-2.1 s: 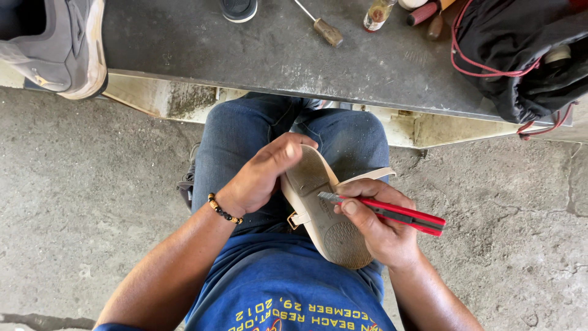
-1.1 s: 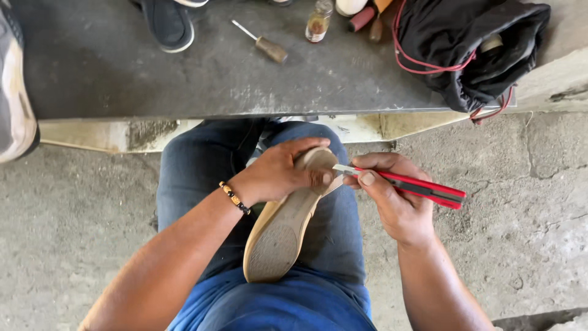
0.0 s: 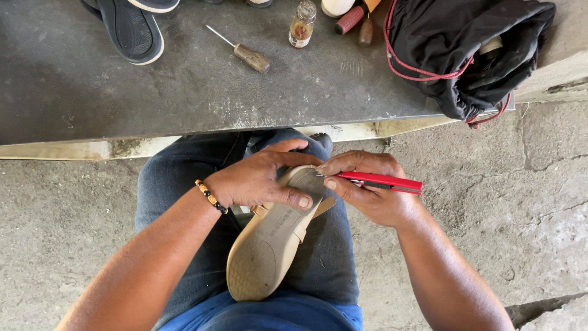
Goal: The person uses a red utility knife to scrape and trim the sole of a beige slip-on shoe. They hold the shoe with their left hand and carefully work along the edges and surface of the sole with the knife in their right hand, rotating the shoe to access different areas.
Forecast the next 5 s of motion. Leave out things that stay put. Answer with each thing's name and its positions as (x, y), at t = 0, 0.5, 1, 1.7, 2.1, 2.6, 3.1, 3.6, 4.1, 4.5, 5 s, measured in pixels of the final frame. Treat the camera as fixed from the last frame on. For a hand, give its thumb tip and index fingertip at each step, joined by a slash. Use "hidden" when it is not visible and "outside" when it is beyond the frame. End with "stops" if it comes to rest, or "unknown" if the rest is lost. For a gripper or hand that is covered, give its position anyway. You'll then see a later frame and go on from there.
beige shoe with strap: (274, 234) (270, 218) (270, 213) (271, 213) (270, 215) (283, 223) (287, 226) (290, 227) (289, 228) (290, 227) (306, 227)
red utility knife: (373, 180) (378, 167) (380, 169) (384, 188) (382, 198) (376, 157) (357, 156) (367, 172) (369, 183) stops
left hand: (315, 213)/(324, 167) (316, 204)/(330, 168) (319, 200)/(329, 167) (318, 203)/(329, 168) (317, 202)/(324, 169) (296, 159)/(306, 152) (306, 187)/(301, 150) (305, 186)/(304, 152) (304, 187)/(304, 153) (300, 178)/(302, 150) (295, 172)/(299, 150)
right hand: (328, 185)/(328, 176) (334, 175)/(333, 168) (338, 177)/(338, 170) (342, 186)/(345, 179) (342, 190)/(343, 183) (323, 158)/(320, 158) (313, 162)/(309, 156) (326, 171)/(324, 163) (328, 175)/(328, 167) (328, 172)/(323, 167) (329, 170)/(325, 164)

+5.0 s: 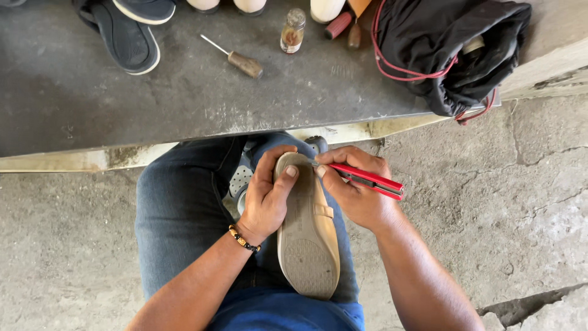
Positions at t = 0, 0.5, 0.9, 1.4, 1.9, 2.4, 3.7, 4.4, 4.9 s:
beige shoe with strap: (306, 226) (308, 228) (307, 228) (307, 229) (308, 229) (307, 230) (303, 237) (240, 294) (260, 180)
red utility knife: (361, 177) (365, 188) (363, 196) (364, 202) (365, 213) (364, 219) (359, 214) (392, 243) (404, 261)
left hand: (294, 173)/(296, 152) (296, 174)/(299, 152) (297, 173)/(299, 152) (298, 171)/(299, 150) (300, 173)/(299, 153) (299, 173)/(298, 153) (280, 174)/(290, 157) (205, 291)/(231, 259) (281, 238)/(284, 213)
right hand: (326, 169)/(323, 164) (330, 177)/(327, 171) (332, 182)/(328, 174) (333, 187)/(329, 180) (334, 200)/(331, 192) (333, 205)/(331, 198) (324, 204)/(320, 196) (349, 232)/(347, 222) (363, 252)/(356, 233)

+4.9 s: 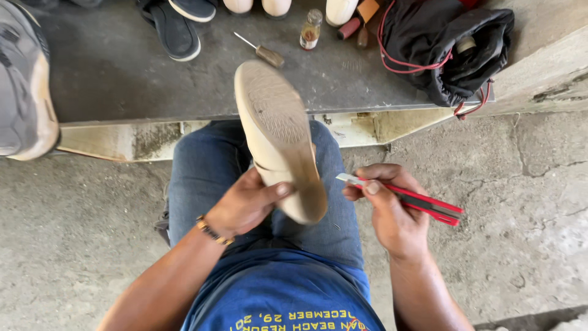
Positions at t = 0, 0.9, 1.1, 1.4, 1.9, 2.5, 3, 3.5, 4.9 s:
beige shoe with strap: (279, 142) (290, 155) (289, 155) (289, 155) (290, 155) (292, 155) (292, 155) (292, 156) (320, 157)
red utility knife: (402, 198) (351, 197) (350, 197) (349, 198) (350, 204) (355, 211) (356, 217) (359, 225) (361, 170)
left hand: (296, 192)/(298, 174) (302, 194)/(307, 178) (303, 194)/(308, 178) (302, 193)/(307, 176) (305, 195)/(308, 181) (306, 195)/(310, 182) (306, 194)/(310, 181) (304, 193)/(309, 181) (284, 184)/(284, 184)
right hand: (368, 191)/(362, 179) (320, 184)/(321, 180) (320, 185)/(321, 181) (319, 186)/(320, 183) (323, 192)/(322, 189) (326, 199)/(324, 193) (328, 207)/(327, 201) (329, 216)/(329, 211) (336, 163)/(332, 158)

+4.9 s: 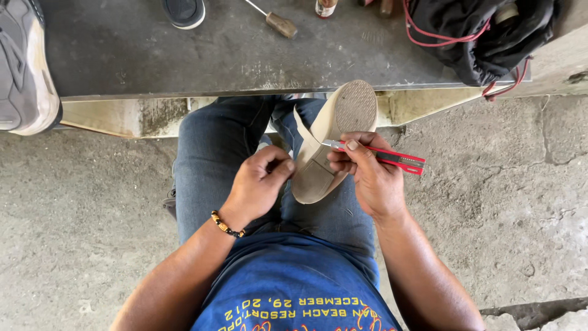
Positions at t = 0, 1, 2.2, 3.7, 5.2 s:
beige shoe with strap: (333, 140) (341, 144) (340, 148) (340, 150) (357, 174)
red utility knife: (377, 155) (369, 212) (366, 223) (363, 223) (366, 213)
left hand: (293, 167)/(293, 168) (307, 202)/(308, 160) (306, 205)/(309, 164) (303, 203)/(309, 164) (301, 199)/(309, 176)
right hand: (350, 147)/(345, 142) (335, 202)/(335, 193) (329, 216)/(329, 209) (325, 218)/(323, 214) (331, 199)/(330, 193)

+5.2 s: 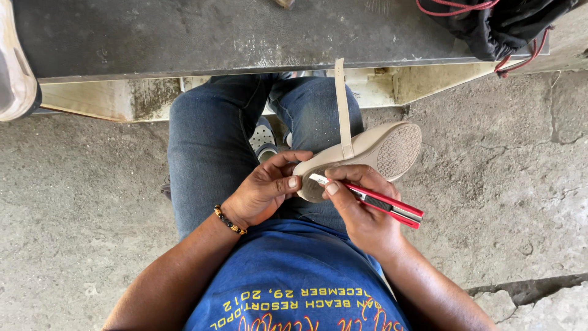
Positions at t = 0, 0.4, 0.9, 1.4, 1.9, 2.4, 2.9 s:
red utility knife: (371, 199) (365, 204) (361, 208) stops
right hand: (333, 185)/(333, 178) (333, 191)/(332, 183) (326, 191)/(327, 184) (329, 192)/(328, 188) (328, 195)/(327, 188) (326, 195)/(326, 190) (326, 202)/(327, 198)

